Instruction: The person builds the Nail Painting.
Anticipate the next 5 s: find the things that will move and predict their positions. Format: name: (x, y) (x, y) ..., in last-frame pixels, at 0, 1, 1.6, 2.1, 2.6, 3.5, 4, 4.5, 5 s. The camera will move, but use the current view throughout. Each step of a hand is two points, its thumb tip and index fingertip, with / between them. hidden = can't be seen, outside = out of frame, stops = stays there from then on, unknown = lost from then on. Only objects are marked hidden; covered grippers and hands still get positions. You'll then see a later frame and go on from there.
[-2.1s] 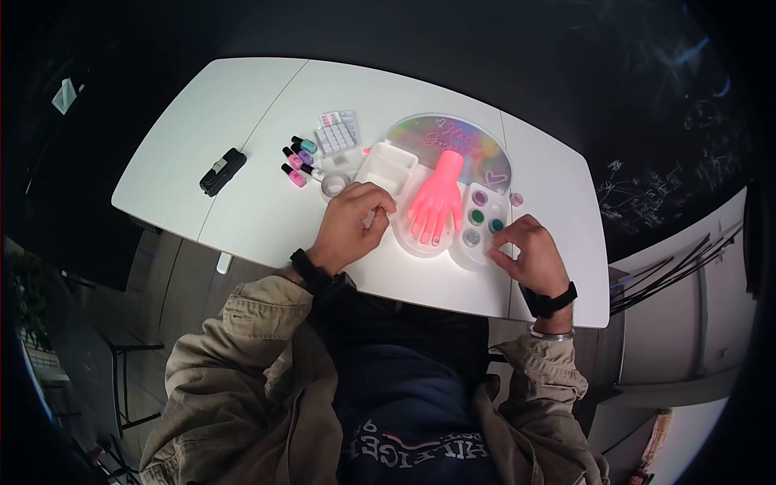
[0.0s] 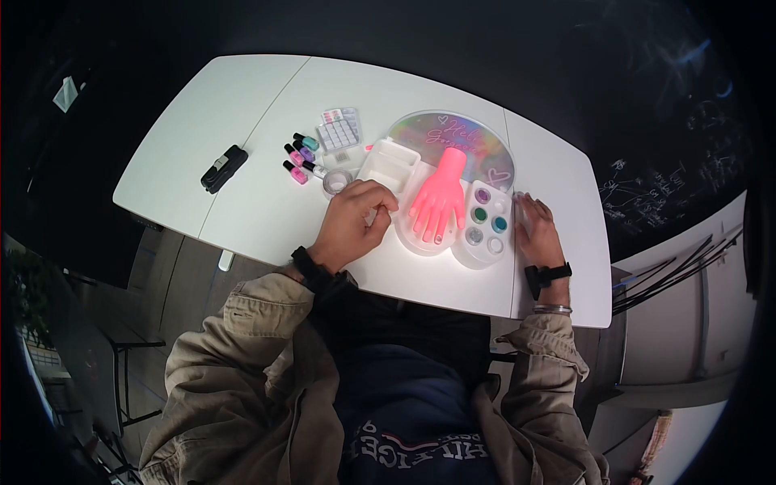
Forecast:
small pink glitter pot: (518, 196) (520, 202) (502, 204) (499, 205) (505, 207) stops
round clear gem container: (336, 181) (336, 181) (336, 181) (336, 181) (336, 181) (336, 181) (336, 181) (341, 183) (386, 182)
right hand: (520, 226)/(519, 197) (518, 209)/(520, 203) (504, 211)/(504, 203) (505, 212)/(503, 203) (529, 216)/(529, 205) (520, 294)/(520, 295) (510, 294)/(512, 295) (502, 295)/(505, 296) (503, 298)/(507, 299)

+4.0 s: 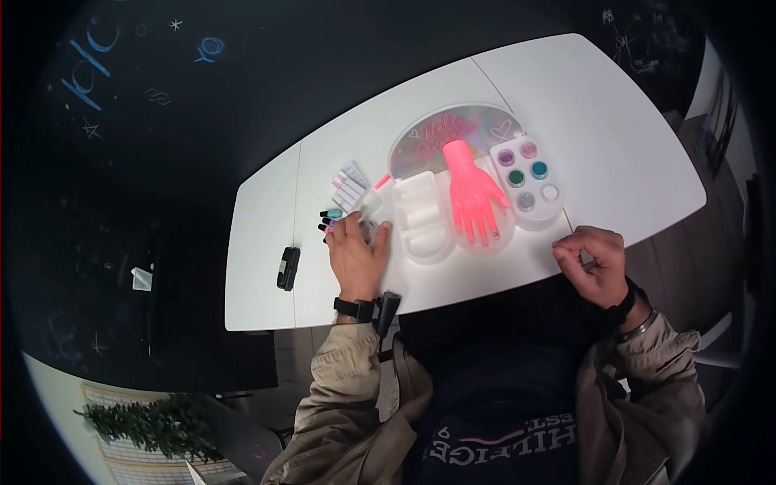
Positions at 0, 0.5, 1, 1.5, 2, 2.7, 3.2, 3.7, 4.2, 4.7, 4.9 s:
round clear gem container: (369, 230) (372, 230) (396, 211) (423, 211) stops
left hand: (385, 228)/(358, 215) (381, 236)/(368, 218) (403, 223)/(394, 189) (424, 227)/(429, 188) (425, 226)/(431, 203) (413, 228)/(435, 214) (402, 229)/(426, 216) (333, 215)/(335, 205) (367, 228)/(362, 212) (362, 217)/(362, 207) (363, 209)/(365, 199)
right hand: (557, 251)/(560, 251) (550, 255)/(554, 255) stops

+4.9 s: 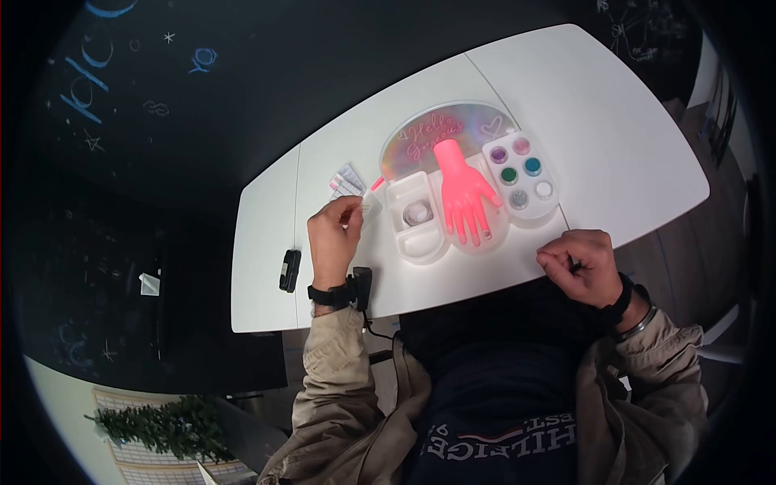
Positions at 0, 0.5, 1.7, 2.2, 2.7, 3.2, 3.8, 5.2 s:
small translucent plastic packet: (371, 209) (371, 209) (371, 209) (371, 209) (368, 210) (369, 212) (393, 219) hidden
left hand: (357, 210)/(358, 200) (387, 216)/(389, 205) (327, 221)/(323, 213) (350, 222)/(339, 213) (370, 230)/(360, 217) (372, 226)/(353, 214) (401, 233)/(392, 206) (354, 203)/(337, 179)

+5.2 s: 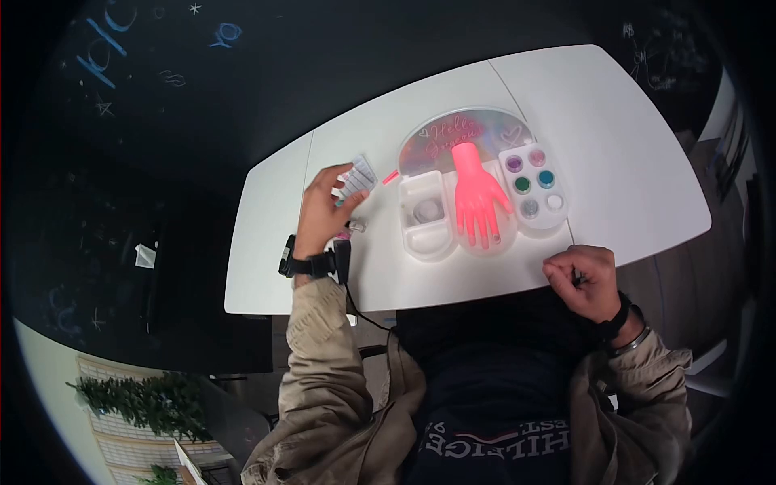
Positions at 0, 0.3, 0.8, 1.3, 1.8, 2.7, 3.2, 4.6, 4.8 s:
clear pack of artificial nails: (356, 178) (356, 178) (358, 179) (349, 173) (372, 167) (411, 168) stops
small pink nail file: (389, 177) (389, 177) (389, 177) (389, 177) hidden hidden hidden (361, 155) (374, 174)
left hand: (368, 195)/(353, 169) (352, 189)/(336, 162) (360, 193)/(344, 165) (352, 185)/(336, 162) (385, 182)/(358, 161) (409, 178)/(393, 153) (402, 178)/(392, 155) (349, 167)/(353, 161) (355, 181)/(360, 175)

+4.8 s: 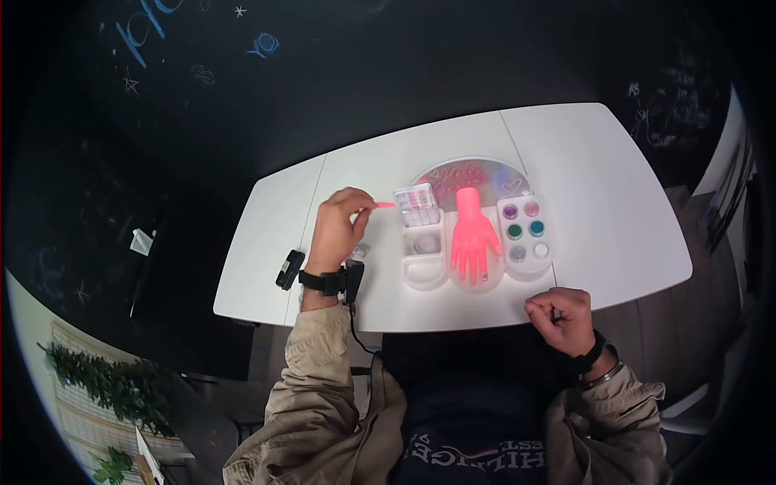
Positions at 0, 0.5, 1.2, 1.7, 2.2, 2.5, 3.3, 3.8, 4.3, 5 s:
small pink nail file: (383, 205) (400, 221) (406, 223) stops
pink nail polish bottle: (340, 256) (340, 256) (340, 256) (340, 256) (340, 256) (340, 256) (333, 254) (389, 253) (400, 261) (399, 265)
left hand: (366, 209)/(372, 204) (385, 222)/(391, 216) (396, 223)/(399, 218) (400, 226)/(401, 219) (327, 217)/(322, 213) (327, 239)/(320, 235) (336, 252)/(325, 243) (395, 254)/(389, 242) (409, 266)/(406, 251) (356, 232)/(349, 229)

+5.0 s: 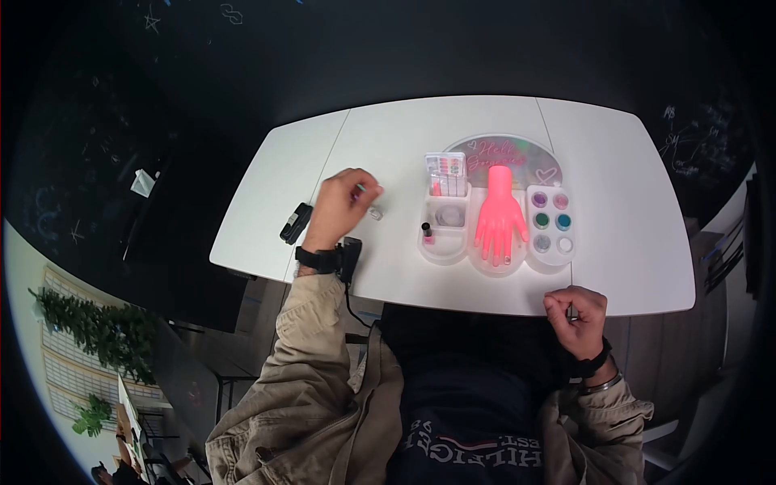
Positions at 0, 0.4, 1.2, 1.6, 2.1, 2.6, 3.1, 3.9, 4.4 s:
light pink nail polish bottle: (352, 201) (352, 201) (340, 196) (376, 186) (438, 229) stops
purple nail polish bottle: (359, 196) (359, 196) (359, 196) (359, 196) (359, 196) (359, 196) (359, 197) (359, 198) (354, 180)
left hand: (380, 192)/(373, 187) (344, 197)/(336, 193) (345, 199)/(337, 184) (381, 192)/(374, 175) (442, 238)/(445, 221) (440, 241)/(442, 225) (417, 213)/(415, 199) (346, 204)/(351, 193) (341, 183)/(341, 174)

